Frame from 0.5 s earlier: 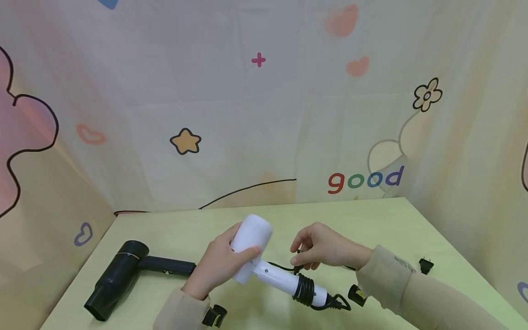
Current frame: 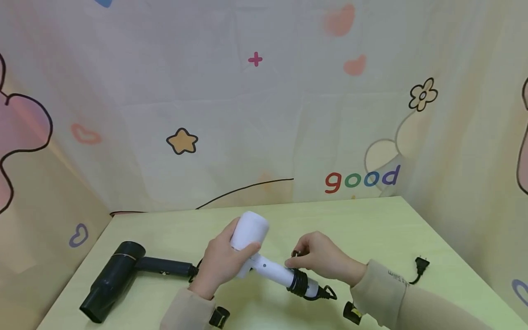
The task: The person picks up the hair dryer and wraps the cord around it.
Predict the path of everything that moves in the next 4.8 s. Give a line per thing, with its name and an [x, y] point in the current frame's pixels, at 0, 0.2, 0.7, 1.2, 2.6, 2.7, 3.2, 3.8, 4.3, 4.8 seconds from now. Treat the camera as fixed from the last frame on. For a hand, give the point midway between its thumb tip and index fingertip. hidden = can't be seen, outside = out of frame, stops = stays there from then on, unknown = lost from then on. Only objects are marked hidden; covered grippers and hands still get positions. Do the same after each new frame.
white hair dryer: [260, 263] [261, 262] [267, 261] [268, 254] [344, 219] [346, 219] [356, 216] stops
left hand: [256, 225] [256, 225] [260, 223] [264, 218] [196, 232] [191, 233] [170, 240] [150, 249] [139, 261] [137, 264]
right hand: [291, 256] [285, 260] [288, 269] [295, 258] [349, 233] [351, 232] [359, 229] [362, 225] stops

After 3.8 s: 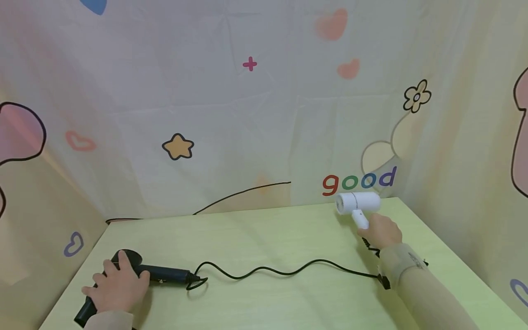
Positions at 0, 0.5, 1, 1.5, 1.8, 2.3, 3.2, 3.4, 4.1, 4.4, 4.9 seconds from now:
black hair dryer: [128, 273] [129, 272] [129, 272] [138, 266] [148, 259] [155, 255] [161, 251] [163, 250] [171, 247] [173, 247] [181, 245]
left hand: [147, 256] [135, 269] [134, 271] [145, 268] [150, 261] [159, 257] [164, 252] [165, 251] [171, 248] [174, 247] [181, 245]
right hand: [360, 227] [358, 226] [358, 227] [359, 228] [360, 226] [360, 229] [331, 224] [327, 225] [310, 231] [302, 232] [286, 236]

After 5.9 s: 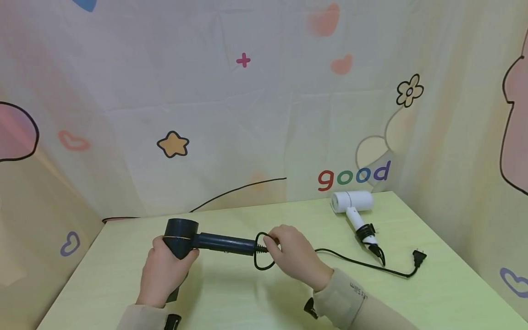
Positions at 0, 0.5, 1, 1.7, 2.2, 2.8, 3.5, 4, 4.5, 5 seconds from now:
black hair dryer: [188, 243] [197, 248] [205, 250] [212, 253] [198, 241] [197, 240] [207, 242] [210, 252] [214, 261] [221, 266]
left hand: [189, 241] [199, 248] [206, 248] [211, 249] [198, 240] [201, 239] [208, 242] [212, 250] [216, 255] [221, 258]
right hand: [269, 238] [277, 232] [280, 227] [272, 224] [259, 251] [263, 272] [263, 273] [273, 264] [277, 249] [278, 234]

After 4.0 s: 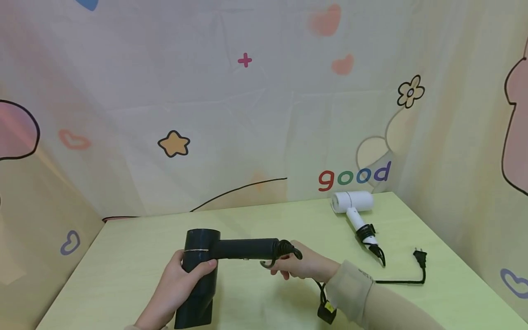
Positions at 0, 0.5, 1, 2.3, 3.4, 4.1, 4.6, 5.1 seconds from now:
black hair dryer: [211, 252] [215, 261] [222, 266] [208, 251] [200, 235] [193, 234] [201, 236] [208, 240]
left hand: [213, 250] [217, 255] [222, 258] [208, 245] [200, 234] [194, 234] [202, 236] [208, 239]
right hand: [274, 264] [278, 249] [279, 234] [274, 244] [275, 279] [271, 299] [270, 289] [275, 265]

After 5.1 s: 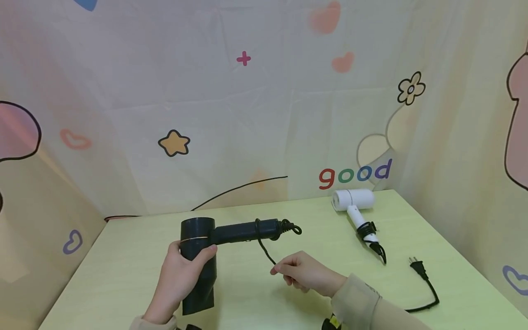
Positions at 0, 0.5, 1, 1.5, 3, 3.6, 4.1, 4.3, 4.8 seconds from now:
black hair dryer: [208, 238] [213, 244] [219, 251] [226, 255] [224, 236] [217, 232] stops
left hand: [208, 237] [214, 241] [221, 244] [228, 248] [223, 232] [217, 230] [214, 229] [215, 229] [217, 231]
right hand: [276, 264] [291, 244] [293, 225] [291, 220] [281, 240] [278, 255] [277, 257] [278, 255] [285, 248]

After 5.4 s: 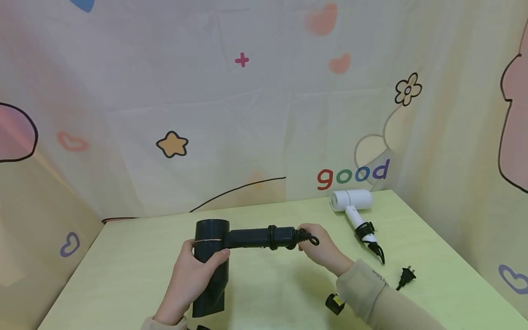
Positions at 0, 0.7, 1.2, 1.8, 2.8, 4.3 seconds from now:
black hair dryer: [221, 241] [233, 257] [235, 255] [237, 249] [223, 233] [211, 231]
left hand: [221, 238] [234, 249] [234, 248] [236, 243] [223, 230] [210, 230]
right hand: [296, 234] [297, 230] [299, 219] [295, 219] [286, 242] [291, 257]

